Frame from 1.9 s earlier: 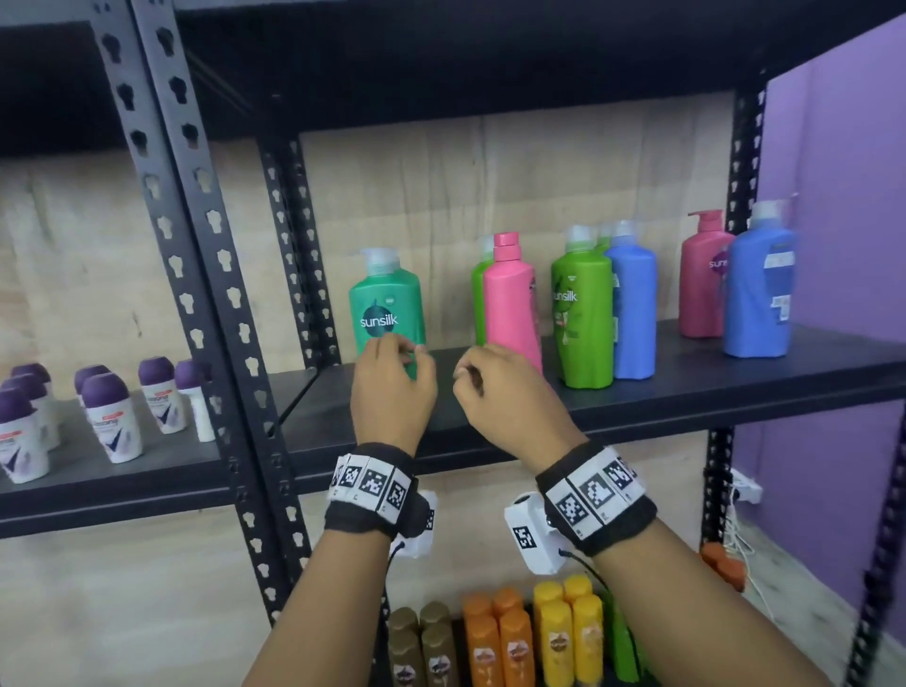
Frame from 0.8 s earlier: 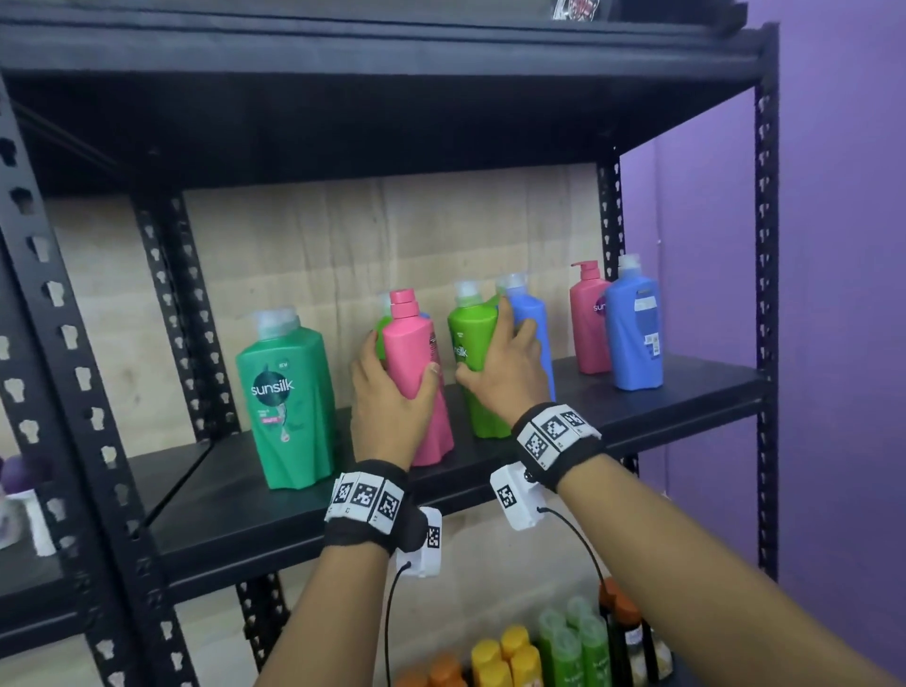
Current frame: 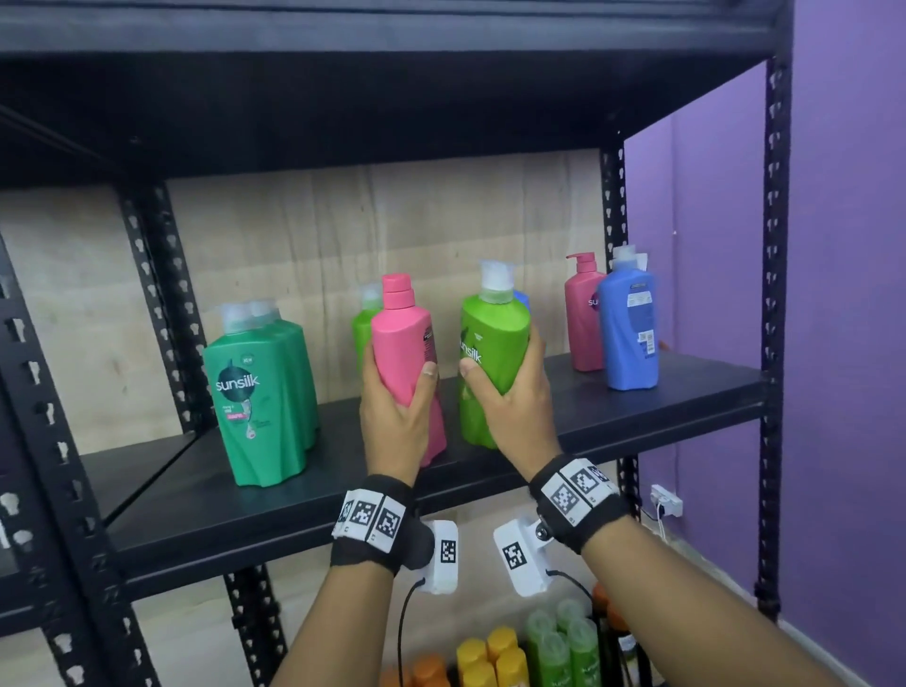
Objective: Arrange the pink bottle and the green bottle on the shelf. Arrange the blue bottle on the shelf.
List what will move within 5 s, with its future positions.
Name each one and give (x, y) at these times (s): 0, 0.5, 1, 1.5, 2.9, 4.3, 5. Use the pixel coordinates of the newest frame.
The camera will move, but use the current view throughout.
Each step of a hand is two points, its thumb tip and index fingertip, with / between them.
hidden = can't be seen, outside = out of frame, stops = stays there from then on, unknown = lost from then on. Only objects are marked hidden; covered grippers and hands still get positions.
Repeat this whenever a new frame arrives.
pink shampoo bottle: (406, 371) (574, 351) (622, 335) (601, 337) (579, 331) stops
lime green shampoo bottle: (494, 357) (677, 334) (723, 328) (701, 326) (682, 316) stops
blue shampoo bottle: (522, 303) (522, 303) (522, 303) (522, 303) (522, 303) (533, 346) (536, 345)
blue shampoo bottle: (628, 322) (628, 322) (628, 322) (628, 322) (628, 322) (648, 329) (653, 332)
left hand: (427, 364)/(382, 339) (597, 342)/(537, 319) (647, 325)/(585, 305) (623, 331)/(567, 309) (561, 288)/(557, 289) (559, 305)/(501, 295) (557, 314)/(511, 290)
right hand: (466, 364)/(516, 318) (670, 324)/(707, 291) (714, 312)/(755, 279) (681, 315)/(728, 274) (671, 281)/(669, 273) (632, 308)/(660, 272) (641, 310)/(674, 269)

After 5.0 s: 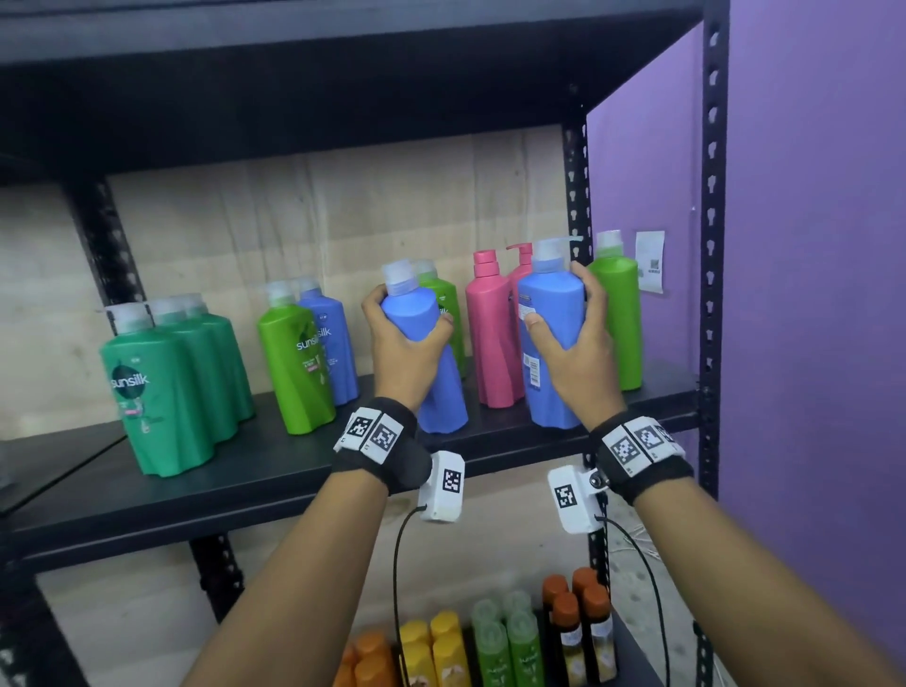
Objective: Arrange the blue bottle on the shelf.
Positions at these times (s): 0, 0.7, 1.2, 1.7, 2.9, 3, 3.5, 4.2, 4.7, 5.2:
blue shampoo bottle: (423, 348) (293, 385) (245, 386) (232, 382) (225, 385) (225, 386) (223, 385) (227, 386) (256, 380) (271, 375)
blue shampoo bottle: (555, 337) (400, 364) (365, 358) (359, 351) (338, 350) stops
lime green shampoo bottle: (296, 360) (296, 360) (296, 360) (296, 360) (296, 360) (298, 361) (301, 360) (303, 353) (355, 348) (411, 356)
left hand: (448, 317)/(399, 291) (328, 341)/(274, 314) (277, 340)/(218, 311) (264, 339)/(204, 313) (243, 333)/(192, 317) (245, 335)/(194, 318) (251, 335)/(198, 317) (251, 334)/(201, 317) (285, 336)/(237, 311) (300, 334)/(253, 311)
right hand: (533, 315)/(575, 269) (392, 330)/(422, 292) (342, 343)/(379, 294) (339, 346)/(377, 294) (256, 339)/(304, 300) (258, 338)/(309, 299) (266, 335)/(311, 292) (276, 326)/(311, 280) (343, 298)/(371, 276) (394, 319)/(424, 288)

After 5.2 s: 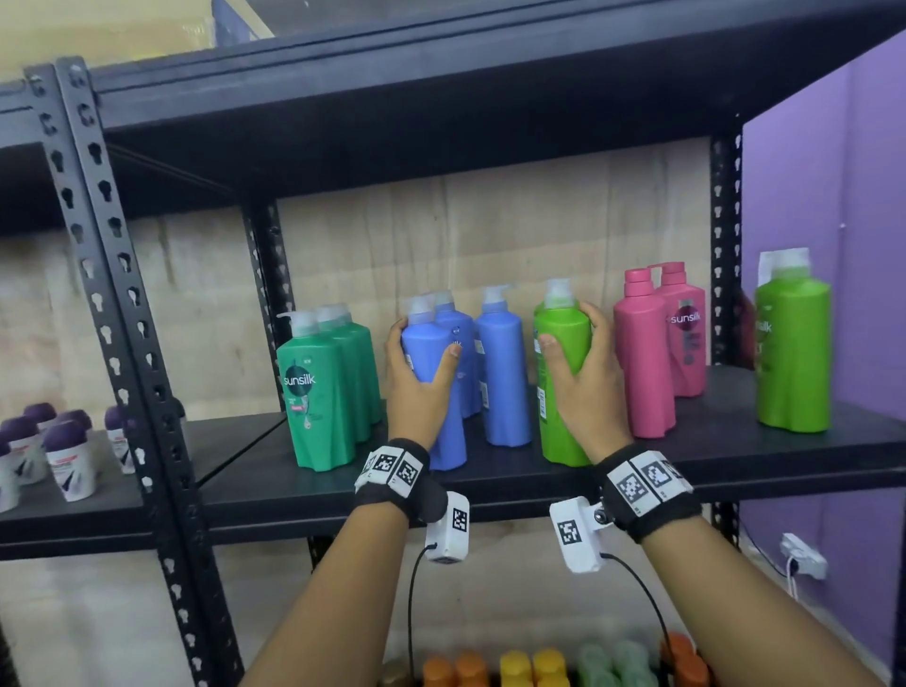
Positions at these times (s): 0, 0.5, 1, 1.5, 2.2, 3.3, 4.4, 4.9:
blue shampoo bottle: (432, 384) (436, 380) (435, 380) (435, 379) (424, 381) (408, 383) stops
blue shampoo bottle: (503, 368) (503, 368) (503, 368) (498, 366) (477, 373) stops
lime green shampoo bottle: (563, 374) (564, 361) (563, 362) (563, 353) stops
left hand: (453, 345)/(406, 321) (468, 381)/(404, 344) (469, 383)/(405, 347) (469, 382)/(408, 354) (445, 375)/(403, 376) (388, 380)/(389, 386) (372, 378)/(392, 388) (375, 380)/(394, 389)
right hand: (549, 335)/(580, 304) (548, 335)/(580, 301) (557, 345)/(570, 319) (494, 375)/(511, 350) (472, 386)/(503, 348) (466, 416)/(489, 387) (468, 280)/(456, 283) (455, 290)/(452, 287)

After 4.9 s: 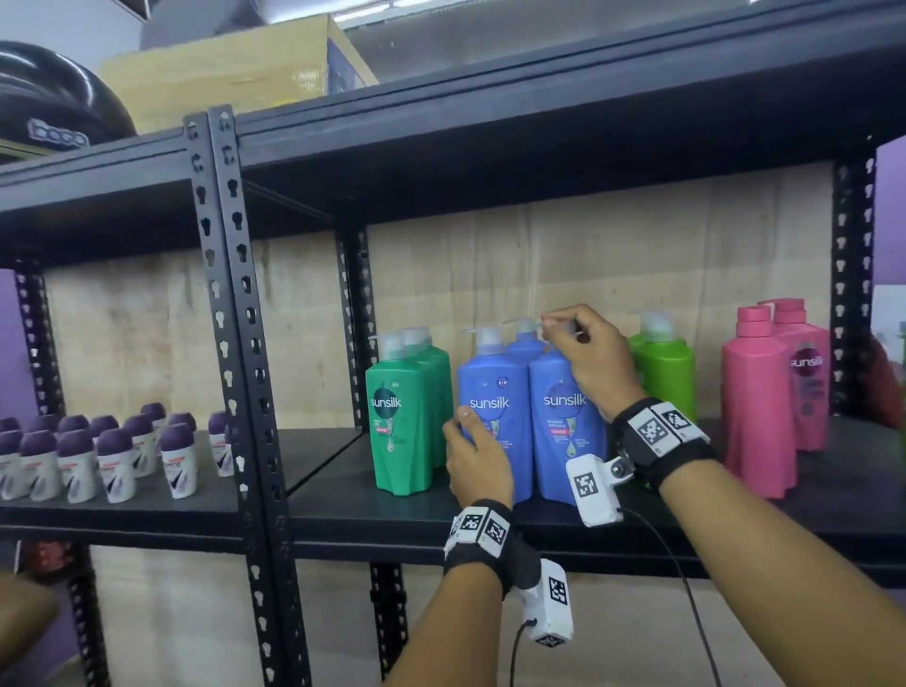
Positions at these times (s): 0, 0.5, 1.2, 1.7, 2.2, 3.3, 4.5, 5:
blue shampoo bottle: (495, 416) (496, 418) (496, 417) (497, 417) (496, 416) (509, 412) (528, 409) (529, 409)
blue shampoo bottle: (566, 415) (568, 417) (563, 412) (541, 400) (538, 398) (549, 397) stops
left hand: (461, 409)/(477, 419) (461, 408)/(479, 418) (460, 407)/(476, 417) (462, 408)/(481, 425) (463, 408)/(481, 423) (479, 398)/(481, 398) (514, 400)/(515, 415) (519, 407)/(516, 431)
right hand: (550, 323)/(545, 319) (554, 325)/(549, 315) (552, 405)/(575, 376) (523, 397)/(539, 387) (510, 388)/(545, 373) (549, 423)/(562, 404) (538, 466)/(552, 424) (541, 471)/(561, 440)

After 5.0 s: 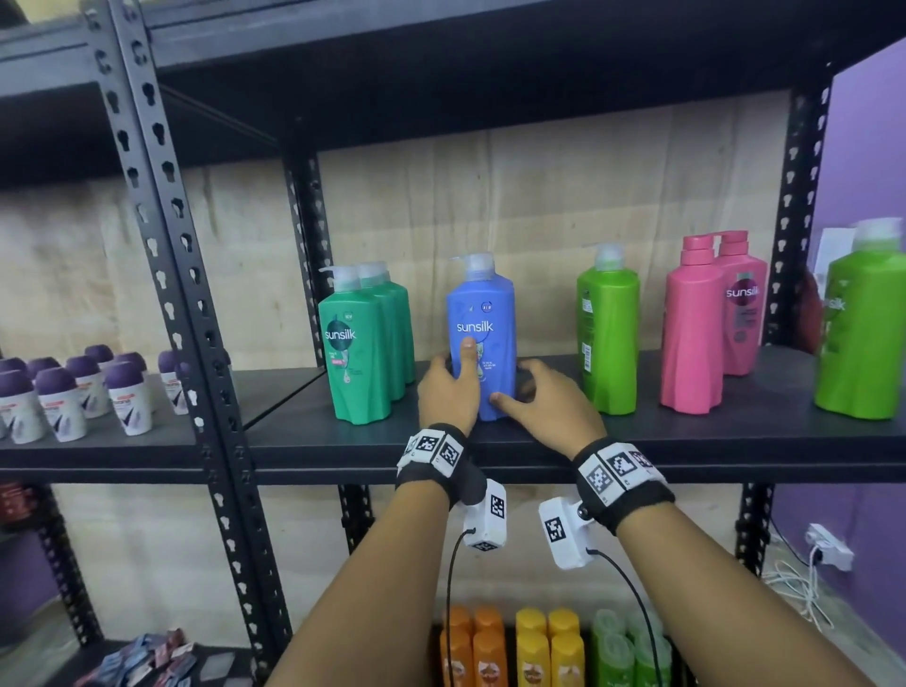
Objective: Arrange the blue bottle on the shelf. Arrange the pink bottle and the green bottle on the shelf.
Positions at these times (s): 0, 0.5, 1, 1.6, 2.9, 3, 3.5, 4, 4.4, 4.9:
pink shampoo bottle: (694, 329) (694, 329) (694, 329) (693, 326) (797, 322) (802, 321) (814, 323) stops
lime green shampoo bottle: (864, 323) (864, 323) (864, 323) (869, 322) outside outside outside (861, 327) (766, 345) (700, 336)
left hand: (472, 336)/(470, 361) (504, 376)/(499, 375) (696, 345)/(676, 357) (728, 294)/(664, 281) (829, 287)/(765, 278) (835, 284)/(768, 278) (777, 336)/(752, 355) (654, 352)/(634, 376) (640, 358)/(583, 333) (621, 370)/(574, 344)
right hand: (492, 396)/(513, 368) (568, 400)/(562, 389) (778, 384)/(776, 386) (838, 324)/outside outside outside outside (858, 290)/(858, 272) (757, 311)/(759, 287) (700, 316)/(713, 292)

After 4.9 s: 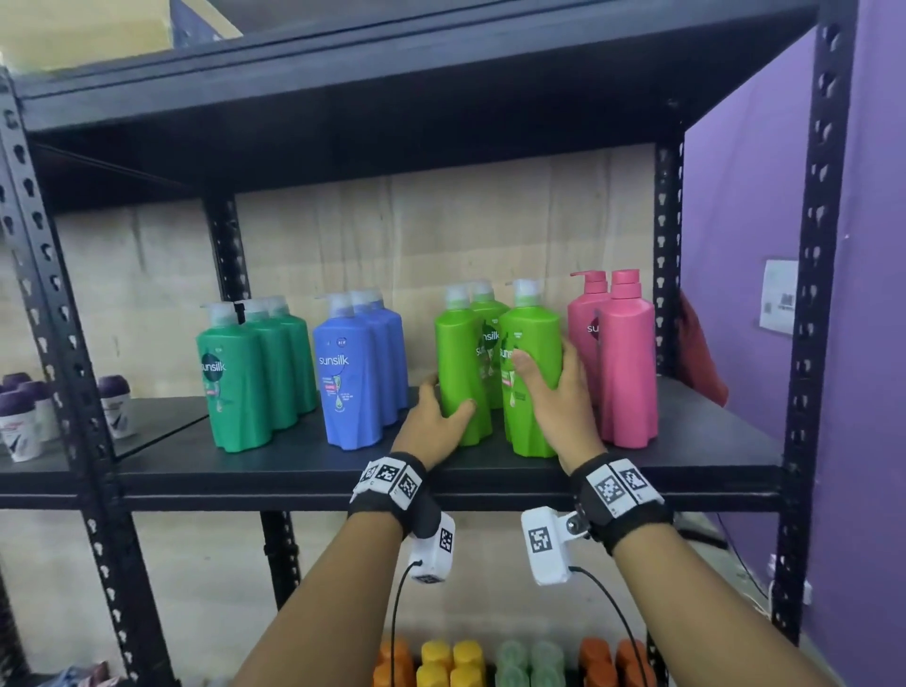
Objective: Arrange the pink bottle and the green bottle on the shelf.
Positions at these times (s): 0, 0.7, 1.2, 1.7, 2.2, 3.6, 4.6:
lime green shampoo bottle: (531, 371) (519, 370) stops
left hand: (472, 402)/(441, 376) (457, 388)/(423, 370) (445, 396)/(413, 368) (449, 388)/(421, 366) (452, 377)/(419, 357) (414, 280)/(427, 304) (463, 370)/(449, 341)
right hand: (516, 353)/(547, 330) (540, 361)/(541, 348) (541, 367)/(541, 354) (508, 385)/(543, 354) (508, 385)/(542, 355) (505, 385)/(533, 348) (508, 383)/(543, 358)

